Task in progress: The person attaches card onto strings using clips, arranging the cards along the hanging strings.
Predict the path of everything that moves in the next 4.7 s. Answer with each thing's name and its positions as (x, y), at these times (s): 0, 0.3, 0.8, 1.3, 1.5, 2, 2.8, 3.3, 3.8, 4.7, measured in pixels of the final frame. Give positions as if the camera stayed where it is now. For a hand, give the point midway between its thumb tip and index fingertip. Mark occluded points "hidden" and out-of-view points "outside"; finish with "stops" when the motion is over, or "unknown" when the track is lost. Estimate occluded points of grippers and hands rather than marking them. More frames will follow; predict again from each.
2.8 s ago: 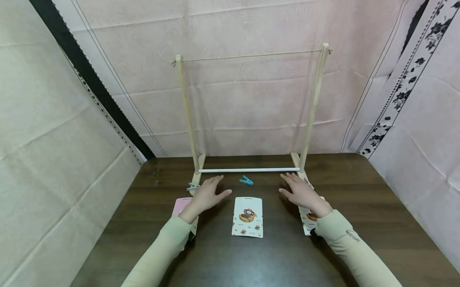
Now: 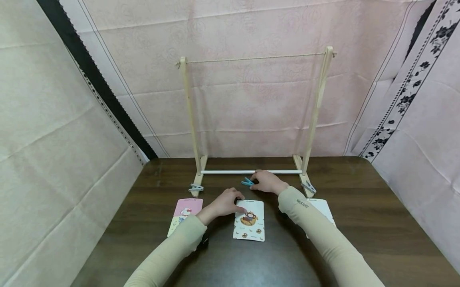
white monkey card: (249, 220) (249, 220) (250, 222) (249, 223) (249, 223) (249, 223) (245, 214) (245, 207) (244, 201) (244, 184)
turquoise clothes clip: (248, 183) (247, 182) (247, 181) (248, 181) (250, 180) (254, 177) (261, 172) (267, 169) (271, 165) (278, 159)
left hand: (244, 206) (244, 207) (244, 208) (243, 208) (243, 208) (243, 208) (241, 197) (241, 188) (239, 182) (239, 165)
right hand: (248, 186) (245, 185) (243, 184) (246, 183) (248, 182) (250, 178) (258, 172) (263, 168) (268, 165) (273, 158)

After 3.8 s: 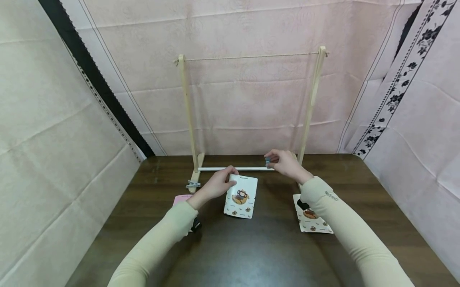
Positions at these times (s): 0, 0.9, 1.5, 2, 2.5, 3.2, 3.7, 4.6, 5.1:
white monkey card: (241, 196) (241, 180) (241, 170) (240, 154) (241, 131) (243, 111) (243, 106) (246, 94) (247, 93)
turquoise clothes clip: (267, 162) (273, 155) (280, 146) (280, 144) (281, 140) (284, 138) (285, 137) (286, 129) (288, 113)
left hand: (236, 178) (236, 161) (235, 151) (233, 136) (231, 112) (229, 89) (228, 84) (230, 75) (232, 75)
right hand: (264, 161) (269, 155) (276, 144) (276, 140) (278, 137) (280, 136) (281, 135) (282, 124) (284, 110)

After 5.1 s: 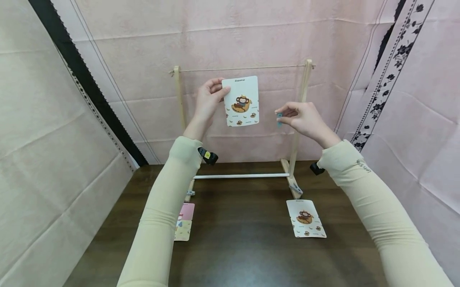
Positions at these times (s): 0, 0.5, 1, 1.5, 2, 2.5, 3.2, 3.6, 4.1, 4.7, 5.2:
white monkey card: (241, 101) (242, 102) (241, 102) (242, 106) (243, 110) (244, 112) (244, 113) (245, 111) (244, 106) (245, 102) (244, 99)
turquoise clothes clip: (280, 120) (281, 97) (278, 73) (271, 55) (263, 52) (256, 55) (248, 64) (247, 67) (248, 69) (247, 72) (247, 73)
left hand: (226, 84) (228, 84) (227, 85) (228, 88) (229, 92) (231, 94) (232, 95) (233, 93) (232, 88) (232, 84) (231, 81)
right hand: (275, 117) (276, 93) (274, 68) (269, 49) (260, 46) (254, 47) (245, 57) (245, 59) (245, 61) (244, 64) (243, 65)

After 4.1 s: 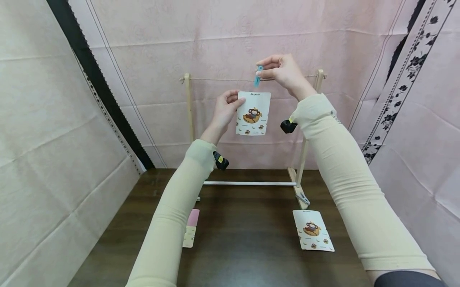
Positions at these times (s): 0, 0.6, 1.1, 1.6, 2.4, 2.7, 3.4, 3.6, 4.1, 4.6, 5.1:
white monkey card: (253, 113) (254, 109) (254, 106) (253, 104) stops
left hand: (241, 95) (242, 91) (241, 88) (241, 87) (241, 85) (239, 90) (228, 111) (224, 115) (213, 126) (199, 136) (181, 144)
right hand: (255, 69) (255, 72) (253, 72) (253, 72) (252, 69) (252, 67) (262, 65) (270, 65) (280, 83) (284, 111) (279, 128)

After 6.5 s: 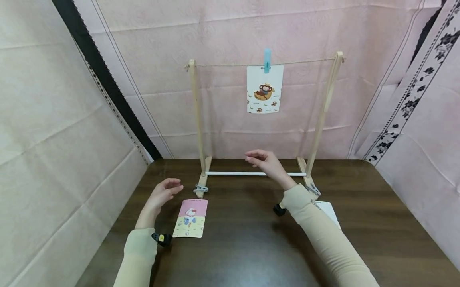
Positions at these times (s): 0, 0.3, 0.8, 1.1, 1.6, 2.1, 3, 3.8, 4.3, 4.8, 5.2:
grey clothes clip: (201, 189) (201, 189) (201, 189) (201, 189) (201, 189) (201, 189) (200, 189) (199, 188) (200, 188) (202, 185) (208, 182)
left hand: (179, 183) (182, 189) (183, 194) (183, 196) (184, 199) (184, 200) (186, 202) stops
right hand: (244, 157) (234, 161) (220, 170) (214, 175) (204, 181) (198, 185) (196, 190) (193, 191) (195, 191) (196, 188) (202, 185)

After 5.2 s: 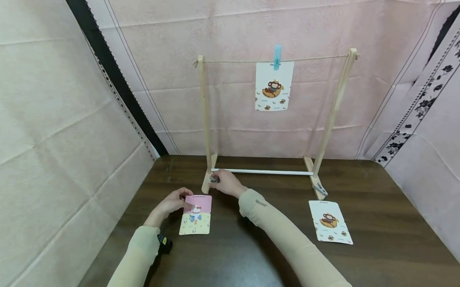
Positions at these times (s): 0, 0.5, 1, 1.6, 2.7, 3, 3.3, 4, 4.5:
pink and yellow Hello Kitty card: (195, 214) (195, 212) (195, 206) (196, 199) (203, 174) (207, 165) (210, 158) (217, 139) (219, 128)
grey clothes clip: (214, 179) (227, 177) (239, 175) (260, 170) (286, 171) (288, 171) (291, 171) stops
left hand: (191, 200) (189, 197) (188, 192) (188, 185) (193, 162) (196, 154) (199, 146) (207, 129) (209, 117)
right hand: (208, 182) (220, 179) (233, 177) (254, 172) (281, 173) (284, 173) (286, 173) (289, 171) (289, 171)

